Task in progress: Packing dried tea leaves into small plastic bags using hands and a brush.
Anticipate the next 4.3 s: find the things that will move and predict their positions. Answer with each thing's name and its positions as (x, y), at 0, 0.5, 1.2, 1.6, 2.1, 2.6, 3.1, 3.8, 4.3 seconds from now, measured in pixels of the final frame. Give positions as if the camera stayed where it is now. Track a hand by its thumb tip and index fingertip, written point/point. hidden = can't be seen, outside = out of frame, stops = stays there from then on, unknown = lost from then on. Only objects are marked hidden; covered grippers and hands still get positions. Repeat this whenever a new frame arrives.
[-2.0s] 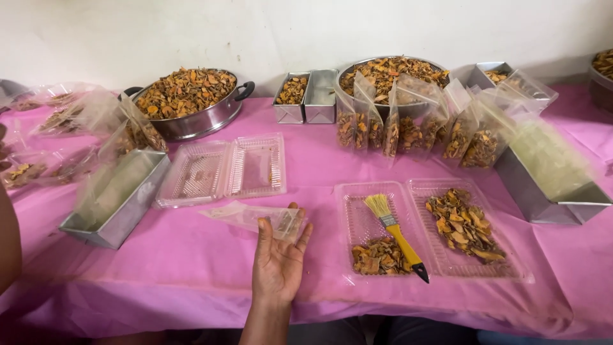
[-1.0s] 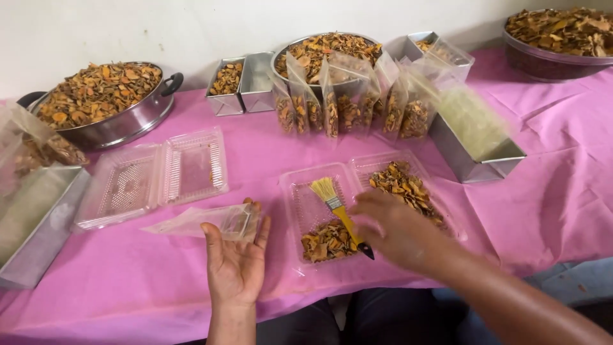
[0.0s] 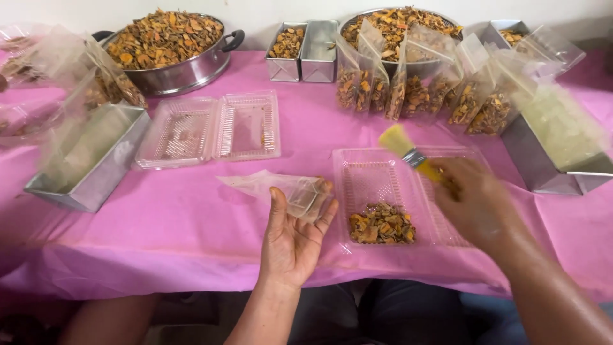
small clear zip bag: (285, 192) (304, 191) (301, 191) (308, 193) (321, 191) (343, 191) (342, 190) (311, 190) (323, 190)
yellow-handled paintbrush: (423, 166) (469, 191) stops
left hand: (274, 189)/(302, 182) (282, 182)/(321, 177) (281, 180)/(317, 177) (287, 184)/(319, 179) (300, 180)/(330, 178) (323, 177)/(357, 178) (325, 170)/(362, 172) (279, 174)/(321, 173) (296, 174)/(334, 176)
right hand: (437, 193)/(430, 165) (405, 226)/(388, 204) (367, 226)/(353, 210) (362, 212)/(356, 208) (391, 190)/(383, 179) (388, 200)/(374, 193) (379, 200)/(361, 202) (395, 227)/(378, 207) (376, 208)/(368, 207)

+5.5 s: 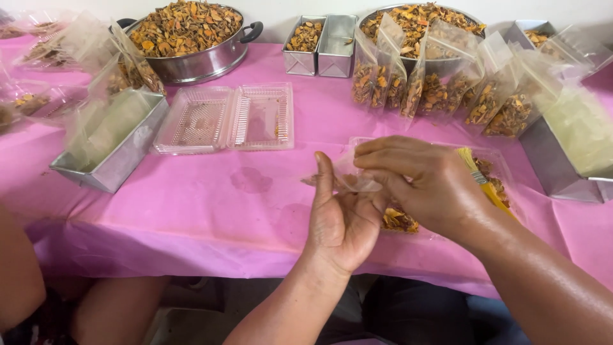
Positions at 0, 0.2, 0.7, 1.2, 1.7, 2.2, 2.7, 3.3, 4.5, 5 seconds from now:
small clear zip bag: (347, 178) (314, 165) (325, 174) (345, 175) (355, 180) (322, 164) (323, 172) (342, 170) (325, 168) (316, 168)
left hand: (317, 154)/(350, 164) (274, 157)/(310, 161) (281, 163)/(345, 160) (315, 159)/(342, 155) (337, 148)/(374, 157) (273, 151)/(315, 160) (272, 162)/(338, 162) (301, 156)/(360, 158) (271, 157)/(343, 159) (266, 157)/(346, 157)
right hand: (373, 169)/(359, 162) (397, 154)/(388, 140) (365, 205)/(350, 194) (406, 161)/(395, 152) (376, 170)/(364, 169) (413, 139)/(395, 119) (387, 207)/(374, 200) (386, 219)/(364, 207) (405, 192)/(393, 161) (362, 211)/(356, 193)

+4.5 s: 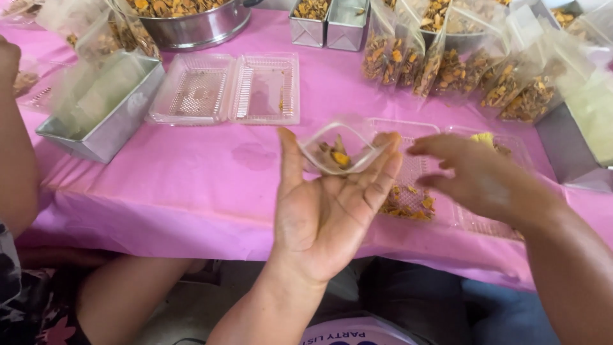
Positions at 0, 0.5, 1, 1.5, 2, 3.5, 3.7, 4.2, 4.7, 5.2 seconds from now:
small clear zip bag: (339, 149) (328, 149) (333, 150) (342, 152) (357, 153) (335, 151) (332, 151) (333, 152) (341, 154) (346, 158)
left hand: (280, 134)/(359, 140) (275, 135)/(359, 138) (283, 137)/(339, 144) (300, 135)/(340, 147) (320, 130)/(374, 131) (285, 137)/(315, 169) (283, 137)/(322, 162) (286, 137)/(351, 141) (292, 138)/(355, 144) (302, 138)/(365, 143)
right hand: (417, 179)/(406, 145) (369, 197)/(363, 177) (385, 214)/(358, 189) (373, 215)/(365, 209) (392, 137)/(388, 127) (394, 209)/(359, 200) (380, 218)/(349, 211) (376, 221)/(359, 218) (387, 222)/(365, 219) (402, 182)/(389, 171)

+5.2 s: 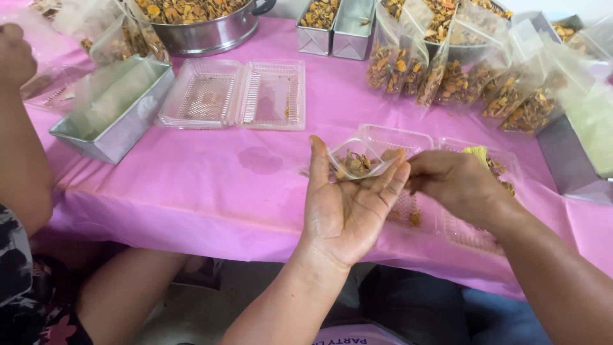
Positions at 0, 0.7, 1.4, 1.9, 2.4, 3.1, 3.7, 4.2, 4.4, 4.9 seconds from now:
small clear zip bag: (354, 161) (360, 165) (350, 155) (360, 207) (345, 221) (344, 173) (321, 158) (337, 146) (329, 140) (343, 149)
left hand: (313, 140)/(373, 147) (327, 135)/(374, 151) (299, 134)/(380, 144) (305, 172)/(385, 183) (22, 57)/(3, 58) (378, 212)/(323, 118) (323, 198)/(308, 98) (346, 178)/(322, 80) (355, 173)/(304, 69) (366, 190)/(318, 75)
right hand: (409, 186)/(396, 174) (397, 160)/(367, 149) (383, 182)/(367, 129) (395, 244)/(332, 186) (478, 258)/(355, 207) (331, 232)/(347, 114) (340, 171)/(335, 177) (352, 128)/(340, 116) (404, 147)/(390, 134) (453, 213)/(411, 215)

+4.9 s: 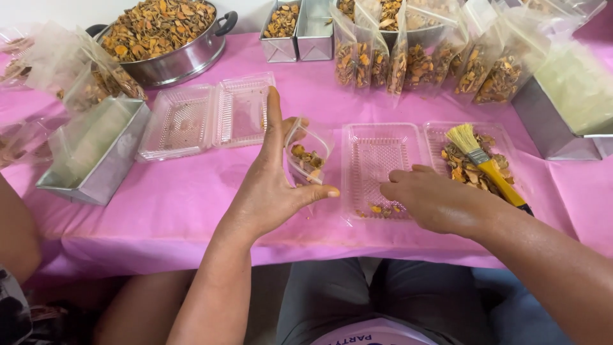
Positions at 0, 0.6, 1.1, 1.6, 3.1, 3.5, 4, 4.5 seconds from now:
small clear zip bag: (307, 157) (317, 163) (330, 163) (346, 163) (338, 165) (324, 163) (330, 164) (337, 168)
left hand: (339, 193)/(269, 91) (349, 201)/(290, 96) (359, 202)/(307, 95) (368, 204)/(327, 95) (364, 209)/(307, 95) (353, 206)/(290, 94) (356, 209)/(296, 97) (361, 210)/(304, 99)
right hand: (437, 198)/(398, 206) (391, 211)/(365, 208) (381, 210)/(370, 210) (373, 152)/(357, 146) (364, 155)/(354, 149) (395, 207)/(379, 201) (390, 202)/(395, 210) (357, 147)/(342, 139)

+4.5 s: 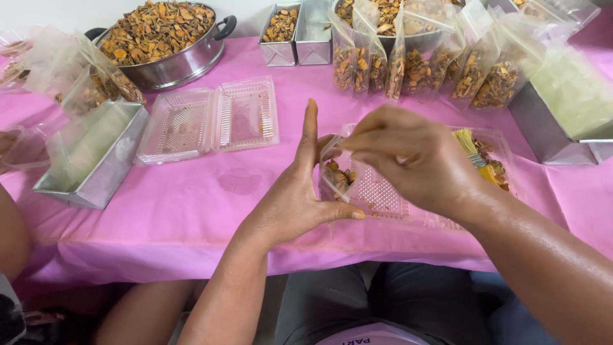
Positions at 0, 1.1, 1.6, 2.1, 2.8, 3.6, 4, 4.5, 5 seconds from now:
small clear zip bag: (339, 172) (326, 169) (324, 169) (330, 172) (323, 170) (328, 171) (329, 164) (382, 127) (388, 160)
left hand: (363, 215)/(306, 104) (351, 213)/(289, 102) (348, 214)/(287, 104) (356, 215)/(297, 107) (348, 213)/(288, 103) (350, 214)/(294, 104) (357, 203)/(303, 91) (355, 157)/(332, 89) (366, 151)/(367, 138)
right hand: (358, 152)/(344, 144) (373, 205)/(380, 208) (365, 200)/(367, 205) (366, 141)/(354, 146) (355, 214)/(356, 219) (348, 142)/(324, 142) (340, 184)/(336, 185) (436, 111)/(412, 123) (423, 142)/(384, 155)

